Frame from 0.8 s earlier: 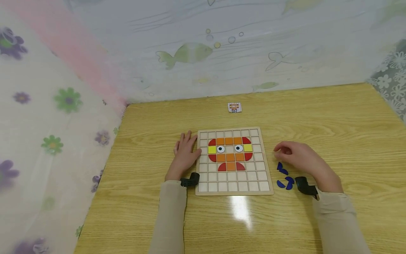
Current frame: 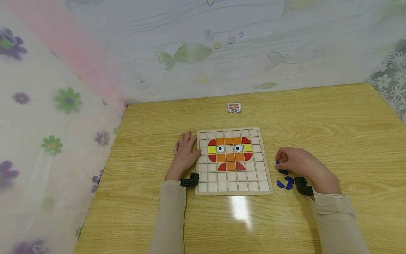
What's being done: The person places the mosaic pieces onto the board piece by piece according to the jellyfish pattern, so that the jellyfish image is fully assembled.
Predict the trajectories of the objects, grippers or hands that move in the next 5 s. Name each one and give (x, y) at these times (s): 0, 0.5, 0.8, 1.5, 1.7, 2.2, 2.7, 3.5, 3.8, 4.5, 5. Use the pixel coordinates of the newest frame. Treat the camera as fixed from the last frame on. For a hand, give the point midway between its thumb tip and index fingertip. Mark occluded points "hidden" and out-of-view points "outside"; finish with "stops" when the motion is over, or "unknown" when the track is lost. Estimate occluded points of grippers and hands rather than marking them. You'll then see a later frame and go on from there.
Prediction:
blue semicircle mosaic piece: (278, 164) (278, 157) (278, 155) (275, 152) (271, 151) (250, 158) (232, 169) (223, 178) stops
right hand: (274, 164) (276, 159) (276, 157) (271, 154) (266, 153) (248, 159) (229, 169) (218, 174) stops

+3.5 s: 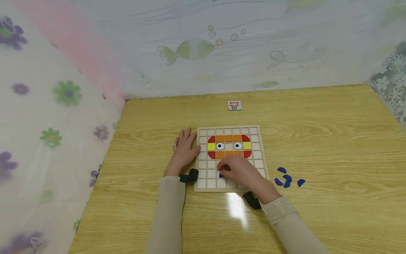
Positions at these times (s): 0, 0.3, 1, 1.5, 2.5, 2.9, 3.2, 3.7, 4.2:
right hand: (217, 171) (217, 172) (217, 176) (218, 173) (261, 159) (278, 164) (281, 168) stops

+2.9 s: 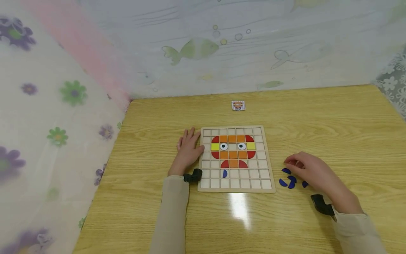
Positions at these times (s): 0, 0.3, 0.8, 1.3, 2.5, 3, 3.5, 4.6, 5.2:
blue semicircle mosaic piece: (286, 171) (286, 171) (285, 169) (288, 168) (251, 161) (235, 169) (225, 180) stops
right hand: (282, 165) (285, 169) (282, 171) (282, 169) (248, 165) (231, 169) (221, 178) stops

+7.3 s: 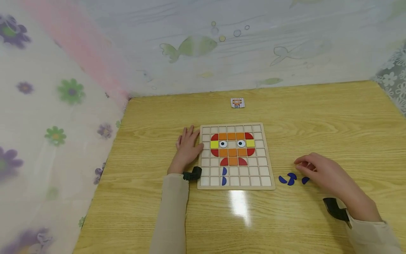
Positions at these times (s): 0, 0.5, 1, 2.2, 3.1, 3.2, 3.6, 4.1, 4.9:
blue semicircle mosaic piece: (305, 180) (305, 180) (304, 180) (277, 164) (243, 168) (239, 169) (235, 170) stops
right hand: (293, 166) (299, 179) (298, 181) (272, 167) (239, 168) (236, 168) (232, 168) stops

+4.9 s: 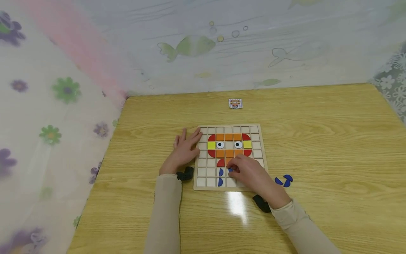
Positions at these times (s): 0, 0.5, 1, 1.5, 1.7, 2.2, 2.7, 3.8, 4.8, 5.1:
blue semicircle mosaic piece: (289, 177) (289, 177) (289, 177) (288, 176) (287, 177) (288, 179) (289, 177) (258, 163) (238, 169) (235, 172)
wooden grid mosaic board: (230, 157) (230, 155) (230, 154) (231, 149) stops
right hand: (226, 171) (235, 160) (271, 160) (281, 176) (281, 178) (283, 180) (283, 178) (254, 165) (233, 168) (231, 171)

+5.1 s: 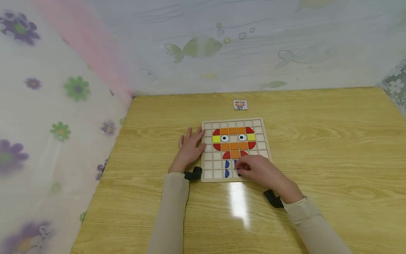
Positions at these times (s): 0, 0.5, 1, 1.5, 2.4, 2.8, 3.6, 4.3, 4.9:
blue semicircle mosaic piece: (291, 186) (291, 186) (291, 186) (291, 186) (291, 186) (291, 186) (291, 186) (293, 180) (293, 176)
right hand: (235, 171) (234, 171) (234, 172) (234, 174) (259, 155) (274, 160) (286, 179) (288, 182) (288, 178)

